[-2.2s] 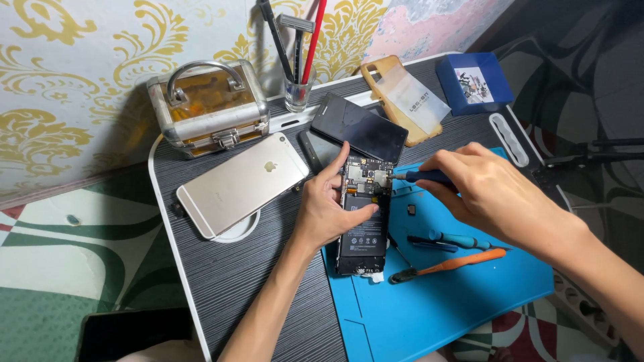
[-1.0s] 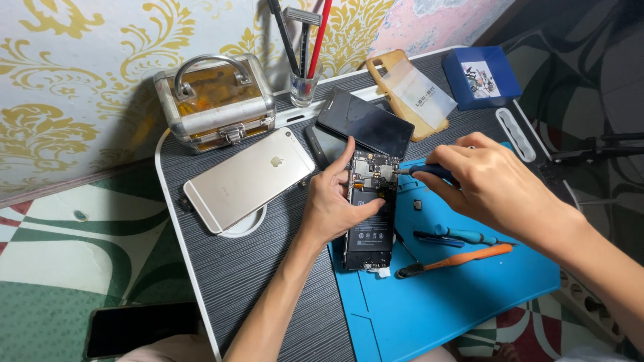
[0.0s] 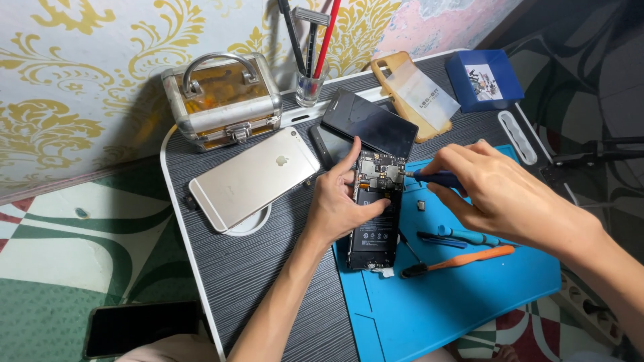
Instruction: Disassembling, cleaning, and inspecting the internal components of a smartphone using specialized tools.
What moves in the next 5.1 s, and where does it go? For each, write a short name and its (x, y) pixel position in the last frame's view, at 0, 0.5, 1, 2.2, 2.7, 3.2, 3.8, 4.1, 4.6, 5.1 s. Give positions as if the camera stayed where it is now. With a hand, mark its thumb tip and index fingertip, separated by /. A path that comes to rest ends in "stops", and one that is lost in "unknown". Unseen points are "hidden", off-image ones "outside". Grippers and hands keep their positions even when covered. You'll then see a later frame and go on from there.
opened smartphone with exposed battery: (376, 210) (377, 211) (377, 210) (379, 210) (381, 210) (379, 211) (384, 211) (390, 212) (398, 211) (405, 211)
dark blue screwdriver: (439, 178) (439, 172) (440, 170) (468, 161) (460, 196) stops
rose gold phone back cover: hidden hidden hidden hidden (504, 178) (504, 178) (497, 178) (507, 184) (557, 182) (510, 215)
left hand: (383, 203)/(356, 136) (383, 202)/(358, 136) (384, 202)/(358, 135) (386, 201)/(363, 134) (388, 205)/(368, 136) (381, 195)/(363, 138) (391, 197)/(370, 137) (398, 213)/(373, 141) (399, 203)/(402, 161) (400, 197)/(399, 162)
right hand: (436, 197)/(436, 180) (428, 176)/(432, 167) (424, 172)/(442, 163) (460, 171)/(460, 165) (460, 206)/(464, 195) (462, 212)/(467, 188) (482, 203)/(514, 163) (499, 197)/(529, 157) (580, 191)/(575, 174) (532, 205)/(503, 184)

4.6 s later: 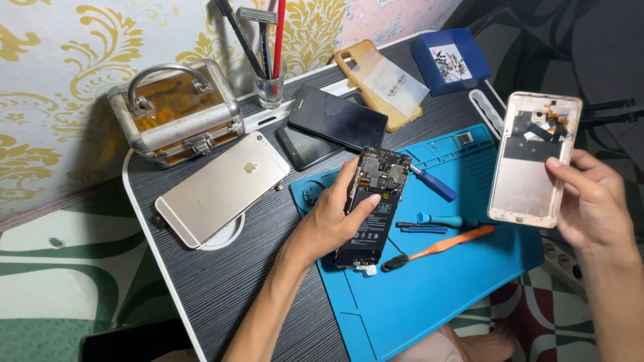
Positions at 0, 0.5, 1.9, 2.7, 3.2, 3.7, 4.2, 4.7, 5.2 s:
opened smartphone with exposed battery: (371, 208) (378, 208) (344, 200) (340, 199) (354, 194) (361, 206) (369, 212) (369, 217) (370, 222)
rose gold phone back cover: (533, 160) (484, 200) (365, 183) (362, 180) (489, 175) (483, 161) (494, 168) stops
orange toothbrush: (440, 246) (440, 246) (440, 246) (440, 246) (440, 246) (440, 246) (452, 265) (497, 213) (472, 203)
left hand: (371, 200)/(371, 157) (372, 194)/(368, 158) (331, 175)/(339, 153) (326, 175)/(333, 157) (349, 185)/(338, 156) (368, 208)/(345, 156) (377, 215)/(356, 159) (381, 222)/(359, 164) (384, 225)/(361, 166)
right hand: (556, 167)/(551, 150) (507, 187)/(475, 168) (346, 212)/(378, 155) (340, 209)/(374, 149) (499, 178)/(489, 174) (488, 168)/(498, 156) (449, 274)/(442, 255) (473, 208)/(463, 190) (458, 202)/(443, 189)

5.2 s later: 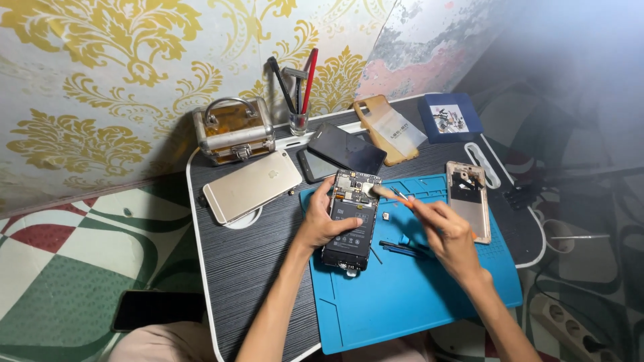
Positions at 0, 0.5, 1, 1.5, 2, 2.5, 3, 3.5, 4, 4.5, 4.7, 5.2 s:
orange toothbrush: (423, 210) (420, 204) (416, 203) (412, 202) (404, 204) (409, 205) (403, 204) (403, 213) (402, 204) (395, 208) (391, 218) (406, 218)
left hand: (360, 224)/(349, 178) (360, 224)/(349, 179) (360, 227)/(351, 182) (361, 228)/(353, 182) (363, 229)/(354, 183) (361, 231)/(354, 185) (362, 231)/(355, 186) (360, 230)/(354, 186) (362, 232)/(358, 188) (363, 232)/(354, 189) (361, 228)/(351, 180) (364, 228)/(356, 180)
right hand: (423, 216)/(409, 203) (421, 208)/(409, 195) (414, 206)/(404, 193) (412, 208)/(402, 197) (404, 211)/(393, 199) (410, 212)/(401, 201) (405, 209)/(394, 202) (403, 216)/(390, 208) (402, 206)/(392, 198) (390, 207)/(378, 200) (387, 217)/(373, 211) (406, 220)/(392, 211)

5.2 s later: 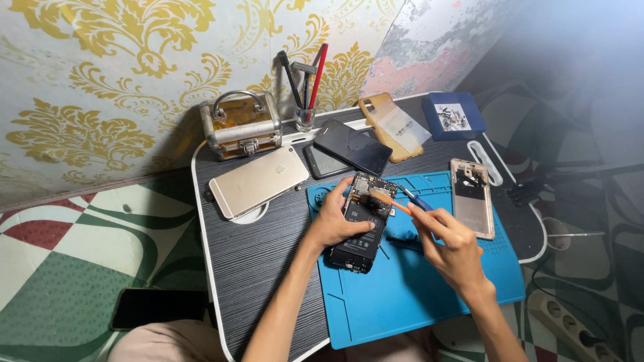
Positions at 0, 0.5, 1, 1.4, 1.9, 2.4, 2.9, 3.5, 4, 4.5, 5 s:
orange toothbrush: (419, 216) (409, 217) (410, 222) (425, 223) (427, 225) (412, 216) (417, 215) (425, 219) (416, 234) (415, 209) (419, 218)
left hand: (374, 226)/(365, 179) (371, 228)/(365, 182) (370, 227)/(365, 180) (372, 227)/(364, 181) (370, 225)/(361, 179) (372, 227)/(365, 181) (378, 231)/(362, 181) (370, 226)/(362, 181) (370, 214)/(362, 179) (364, 211)/(361, 180) (368, 218)/(364, 180)
right hand: (417, 218)/(404, 209) (408, 219)/(395, 210) (413, 228)/(398, 218) (427, 230)/(414, 217) (426, 233)/(417, 220) (410, 220)/(398, 208) (415, 221)/(406, 206) (426, 223)/(419, 209) (417, 246)/(409, 222) (414, 219)/(411, 199) (415, 229)/(415, 208)

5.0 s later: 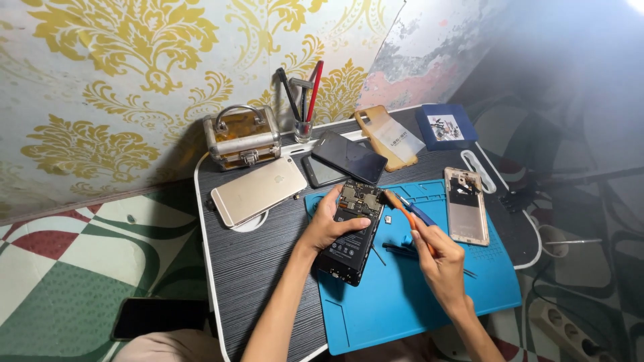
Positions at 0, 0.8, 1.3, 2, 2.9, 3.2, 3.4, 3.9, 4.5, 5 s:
opened smartphone with exposed battery: (351, 232) (340, 213) (342, 217) (343, 218) (354, 197) (362, 204) (365, 212) (359, 209) (364, 210) (366, 213)
orange toothbrush: (416, 225) (387, 261) (392, 255) (395, 287) (426, 269) (435, 264) (439, 260) (434, 268) (437, 264) (424, 266)
left hand: (365, 226)/(361, 189) (348, 201)/(344, 178) (350, 204)/(343, 180) (352, 205)/(345, 181) (349, 212)/(353, 176) (362, 222)/(360, 178) (364, 234)/(364, 182) (360, 227)/(359, 183) (366, 231)/(357, 183) (369, 234)/(359, 185)
right hand: (412, 236)/(411, 216) (386, 273)/(382, 249) (391, 268)/(386, 244) (399, 306)/(394, 278) (430, 289)/(419, 257) (438, 281)/(425, 252) (432, 272)/(424, 246) (427, 282)/(416, 257) (430, 279)/(417, 252) (416, 279)/(399, 255)

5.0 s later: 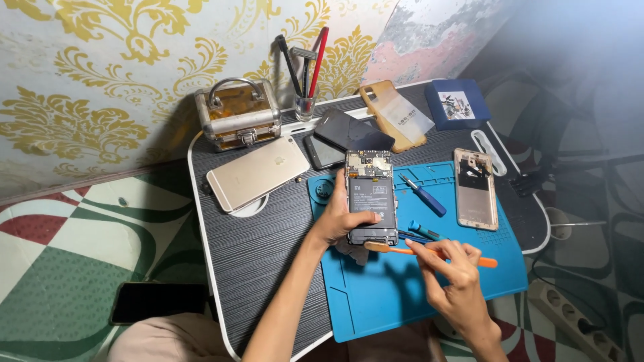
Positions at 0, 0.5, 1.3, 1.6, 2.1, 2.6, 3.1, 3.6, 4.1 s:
opened smartphone with exposed battery: (371, 198) (372, 198) (371, 194) (376, 197) (376, 196) (362, 197) (351, 199) (364, 207) (366, 214)
orange toothbrush: (430, 254) (447, 255) (423, 251) (435, 241) (419, 250) (417, 256) (395, 257) (404, 239) (418, 199)
left hand: (374, 220)/(364, 168) (374, 219)/(367, 168) (376, 208)/(361, 166) (367, 193)/(369, 165) (352, 183)/(372, 177) (312, 177)/(358, 172) (327, 172)/(363, 164) (362, 196)/(379, 182) (357, 184)/(380, 188)
right hand: (421, 267)/(405, 243) (435, 268)/(423, 245) (414, 265)/(392, 240) (422, 249)/(413, 224) (410, 261)/(394, 237) (409, 271)/(392, 245) (389, 270)/(371, 247) (393, 246)/(380, 225) (408, 199)/(397, 182)

